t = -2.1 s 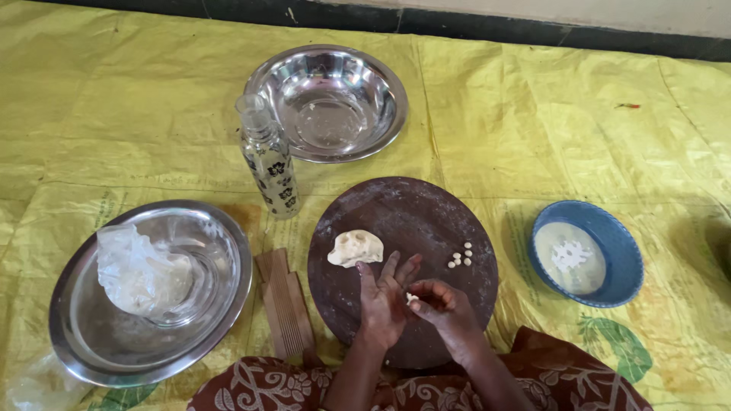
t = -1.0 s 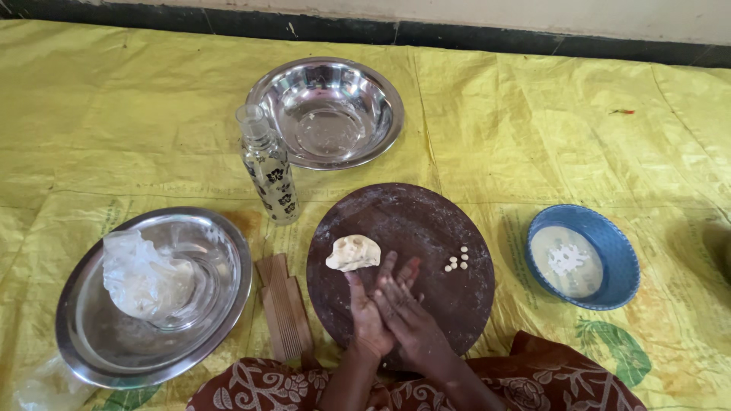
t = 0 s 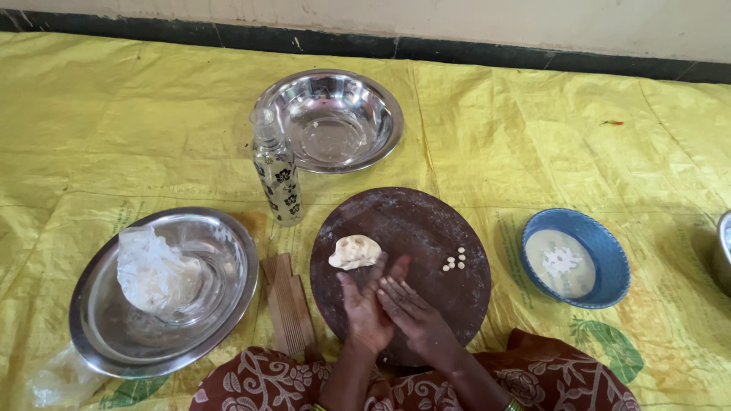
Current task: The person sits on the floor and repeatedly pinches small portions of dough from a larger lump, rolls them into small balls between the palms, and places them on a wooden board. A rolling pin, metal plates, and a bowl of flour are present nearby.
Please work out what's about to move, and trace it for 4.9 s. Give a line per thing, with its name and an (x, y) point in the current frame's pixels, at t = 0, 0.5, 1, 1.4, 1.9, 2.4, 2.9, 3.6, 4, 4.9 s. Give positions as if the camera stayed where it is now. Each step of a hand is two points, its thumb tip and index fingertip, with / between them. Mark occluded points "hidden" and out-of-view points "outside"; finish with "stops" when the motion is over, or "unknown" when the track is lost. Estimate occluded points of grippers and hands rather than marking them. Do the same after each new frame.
small dough ball: hidden hidden (423, 280) (423, 279) (408, 288) (444, 249) (438, 250) stops
left hand: (332, 274)/(379, 254) (321, 275)/(367, 248) (401, 277)/(405, 257) (401, 277)/(403, 254) (394, 272)/(395, 251) (364, 262)/(370, 250) (325, 264)/(336, 253) (342, 268)/(364, 262) (335, 263)/(359, 265) (405, 287)/(410, 271)
right hand: (397, 314)/(378, 295) (393, 327)/(380, 314) (434, 289)/(430, 275) (433, 286)/(427, 275) (420, 287)/(417, 282) (445, 251)/(449, 246) (451, 251)/(450, 246) (368, 267)/(373, 262) (372, 272)/(374, 267) (411, 296)/(404, 293)

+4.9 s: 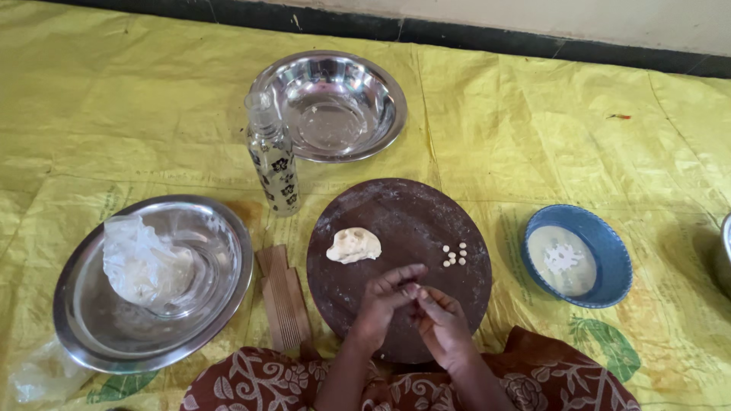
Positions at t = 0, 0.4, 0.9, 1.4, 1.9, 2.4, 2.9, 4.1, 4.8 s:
left hand: (415, 285)/(420, 268) (418, 285)/(422, 279) (416, 280)/(425, 271) (420, 284)/(424, 281) (401, 268)/(400, 273) (348, 249)/(347, 244) (391, 253)/(405, 257) (351, 268)/(405, 260) (321, 264)/(373, 238)
right hand: (420, 294)/(413, 291) (429, 288)/(422, 287) (429, 291)/(422, 289) (429, 291)/(421, 290) (423, 292)/(413, 296) (431, 285)/(416, 292) (412, 297)/(409, 287) (392, 354)/(386, 292) (390, 358)/(380, 298)

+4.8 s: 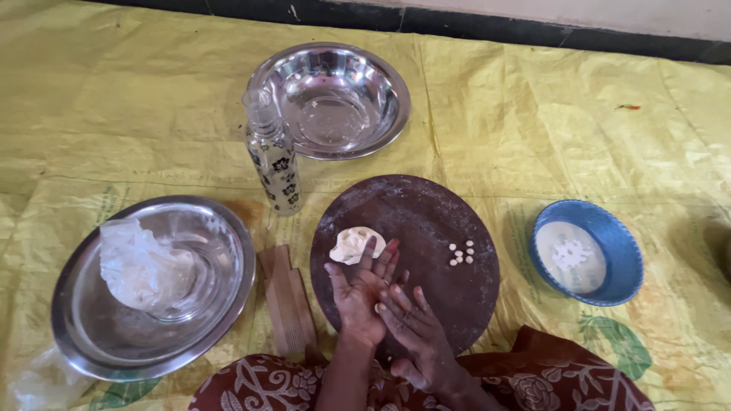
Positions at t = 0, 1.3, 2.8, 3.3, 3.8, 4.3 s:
small dough ball: hidden hidden (434, 289) (426, 292) (406, 300) hidden
left hand: (324, 266)/(377, 238) (331, 267)/(383, 241) (433, 294)/(438, 281) (424, 284)/(425, 278) (377, 265)/(399, 260) (330, 274)/(375, 249)
right hand: (396, 364)/(384, 301) (403, 318)/(389, 310) (442, 290)/(435, 288) (436, 292)/(431, 287) (408, 301)/(411, 291) (411, 311)/(392, 286)

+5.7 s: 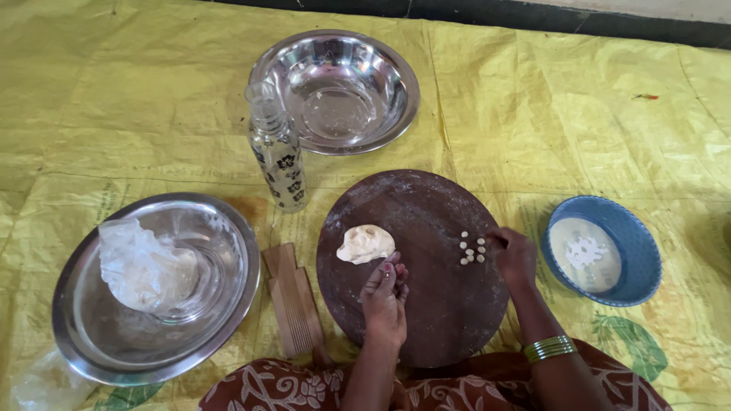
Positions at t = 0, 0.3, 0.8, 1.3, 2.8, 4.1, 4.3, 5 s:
left hand: (390, 265)/(395, 257) (391, 270)/(392, 263) (390, 270)/(393, 263) (374, 266)/(379, 265) (397, 262)/(396, 256) (387, 272)/(381, 267) (393, 269)/(397, 265) (344, 283)/(409, 257)
right hand: (489, 238)/(488, 230) (487, 256)/(483, 248) (478, 264)/(481, 259) (479, 241)/(482, 235) (429, 294)/(424, 286) (427, 296)/(425, 299) (442, 290)/(434, 289) (417, 404)/(402, 341)

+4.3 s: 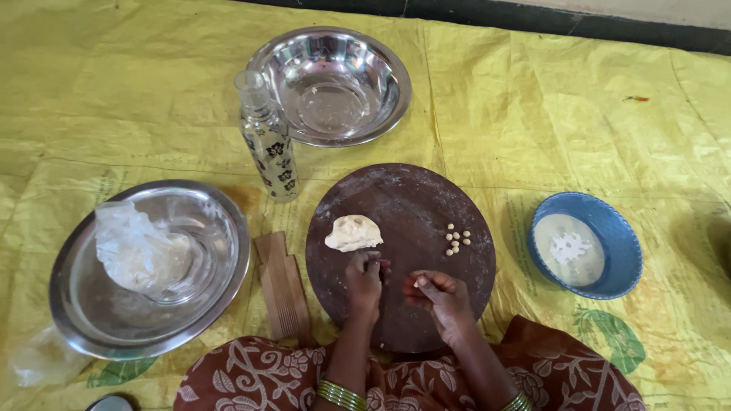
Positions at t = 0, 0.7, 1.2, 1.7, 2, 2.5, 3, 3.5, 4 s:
small dough ball: (420, 281) hidden hidden hidden hidden (391, 309) (424, 265) (453, 235) (453, 235)
left hand: (377, 258)/(381, 254) (324, 264)/(388, 241) (333, 260)/(393, 249) (338, 276)/(395, 257) (346, 274)/(399, 257) (330, 266)/(378, 249) (388, 277)/(395, 267) (384, 270)/(385, 270) (387, 280)/(382, 270)
right hand: (422, 277)/(414, 276) (386, 372)/(374, 314) (390, 348)/(374, 290) (392, 334)/(377, 282) (390, 333)/(373, 286) (393, 318)/(394, 296) (425, 272)/(423, 264) (482, 250)/(478, 245) (397, 286)/(391, 273)

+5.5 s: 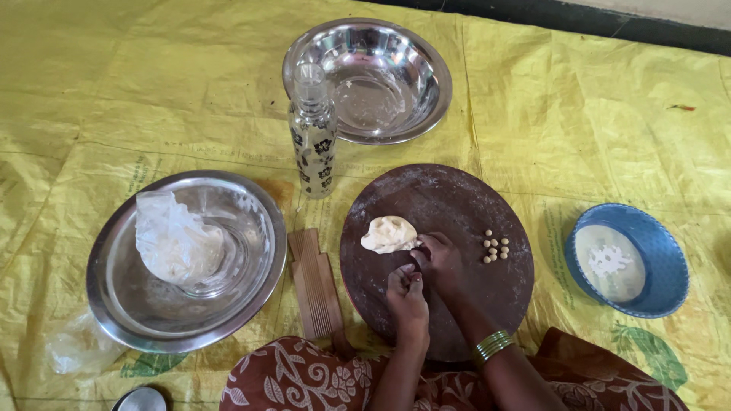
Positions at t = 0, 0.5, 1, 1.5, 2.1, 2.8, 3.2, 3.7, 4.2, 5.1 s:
small dough piece: (416, 243) (430, 266) (447, 293) (473, 285) (469, 287) (472, 291) (468, 290) (469, 290) (466, 292) hidden
left hand: (418, 274)/(415, 268) (407, 258)/(404, 252) (387, 254)/(414, 246) (476, 301)/(478, 277) (467, 280)/(478, 286) (473, 289)/(487, 280) (468, 283)/(475, 283) (471, 286)/(475, 283) (428, 266)/(437, 269) (374, 266)/(426, 242)
right hand: (416, 252)/(419, 239) (419, 258)/(420, 253) (453, 291)/(445, 281) (480, 286)/(478, 283) (470, 291)/(465, 288) (480, 288)/(471, 287) (479, 291)/(468, 290) (477, 293)/(471, 294) (470, 294)/(464, 289) (460, 315)/(435, 293)

